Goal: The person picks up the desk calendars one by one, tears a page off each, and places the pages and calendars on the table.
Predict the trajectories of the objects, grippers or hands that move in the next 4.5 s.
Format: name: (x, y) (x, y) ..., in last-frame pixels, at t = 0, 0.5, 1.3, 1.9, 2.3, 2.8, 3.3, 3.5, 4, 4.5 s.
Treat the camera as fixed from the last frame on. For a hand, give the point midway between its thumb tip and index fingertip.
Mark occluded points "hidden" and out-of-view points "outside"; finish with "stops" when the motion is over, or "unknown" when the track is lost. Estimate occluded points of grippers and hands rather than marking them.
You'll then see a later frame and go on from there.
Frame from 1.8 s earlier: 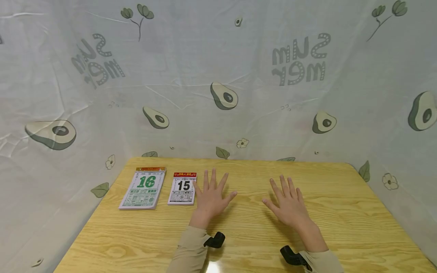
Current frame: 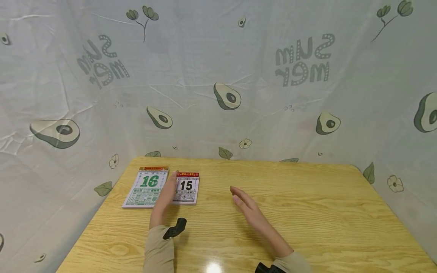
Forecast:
small tear-off calendar with red header and black numbers: (186, 188) (187, 188) (188, 189) (189, 189) (190, 188) (190, 187) (191, 185) (191, 184) (195, 179) (204, 177)
calendar page with black number 15: (186, 190) (187, 190) (188, 191) (189, 191) (190, 189) (190, 188) (191, 187) (191, 186) (195, 181) (204, 179)
left hand: (180, 171) (173, 172) (172, 174) (171, 175) (177, 177) (183, 180) (183, 181) (182, 180) (187, 175) (196, 173)
right hand: (237, 191) (223, 184) (214, 187) (216, 187) stops

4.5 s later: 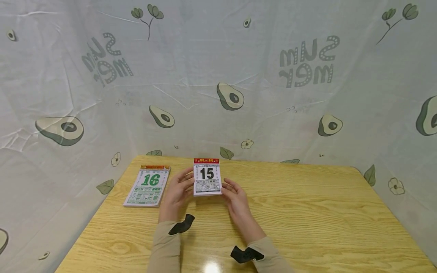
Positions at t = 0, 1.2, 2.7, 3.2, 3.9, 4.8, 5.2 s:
small tear-off calendar with red header and black numbers: (207, 177) (235, 180) (241, 184) stops
calendar page with black number 15: (207, 179) (235, 182) (241, 186) stops
left hand: (198, 173) (224, 174) (232, 177) stops
right hand: (227, 184) (256, 187) (267, 187) (269, 177) (244, 183) (236, 194) (237, 193)

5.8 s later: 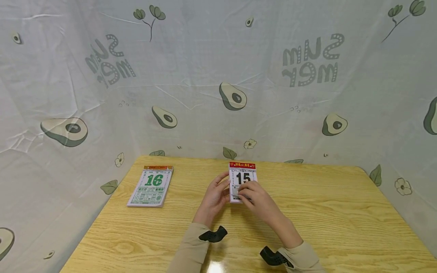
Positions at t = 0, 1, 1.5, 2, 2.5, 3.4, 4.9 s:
small tear-off calendar with red header and black numbers: (243, 182) (244, 184) (245, 184) (243, 184) (246, 187) stops
calendar page with black number 15: (243, 184) (244, 183) (245, 183) (244, 181) (247, 180) (251, 178) (253, 173)
right hand: (242, 197) (250, 188) (252, 186) (254, 183) (259, 180) (265, 172) (268, 163)

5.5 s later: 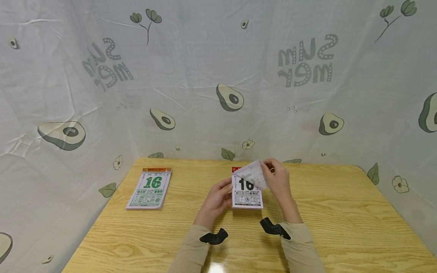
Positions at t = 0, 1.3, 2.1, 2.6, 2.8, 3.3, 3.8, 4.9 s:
calendar page with black number 15: (252, 174) (256, 172) (259, 173) (260, 171) (261, 171) (261, 171) (259, 170) (264, 167)
right hand: (266, 163) (272, 163) (275, 163) (278, 162) (278, 162) (278, 162) (277, 162) (283, 161)

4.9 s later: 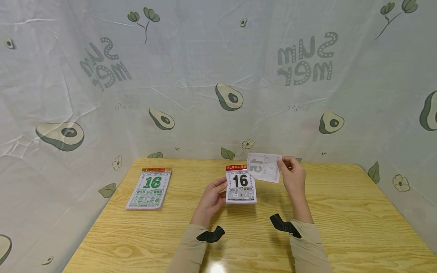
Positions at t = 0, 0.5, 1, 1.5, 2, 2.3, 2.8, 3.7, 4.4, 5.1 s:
small tear-off calendar with red header and black numbers: (240, 184) (241, 184) (241, 184) (241, 188) (240, 184) (236, 181) (236, 180) (242, 183) (256, 184) (269, 182)
calendar page with black number 15: (264, 167) (265, 167) (265, 167) (267, 169) (265, 166) (271, 164) (270, 164) (286, 163) (300, 163) (316, 167)
left hand: (233, 179) (233, 179) (233, 179) (235, 181) (233, 179) (228, 178) (228, 178) (234, 179) (248, 179) (260, 177)
right hand: (283, 160) (284, 160) (285, 160) (285, 160) (284, 161) (289, 159) (290, 159) (307, 159) (322, 160) (338, 165)

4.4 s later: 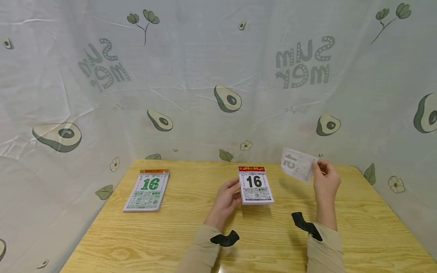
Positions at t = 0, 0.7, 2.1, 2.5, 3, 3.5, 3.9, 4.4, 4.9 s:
small tear-off calendar with red header and black numbers: (255, 185) (267, 184) (289, 192) (291, 194) (289, 194) (292, 196) (293, 196) (292, 196) (296, 195)
calendar page with black number 15: (298, 165) (314, 169) (340, 188) (338, 193) (334, 199) (326, 198) (323, 198) (323, 201) (327, 199)
left hand: (246, 180) (258, 178) (279, 185) (281, 187) (280, 187) (283, 188) (284, 188) (284, 187) (289, 187)
right hand: (320, 162) (335, 167) (359, 184) (358, 188) (352, 196) (343, 203) (337, 207) stops

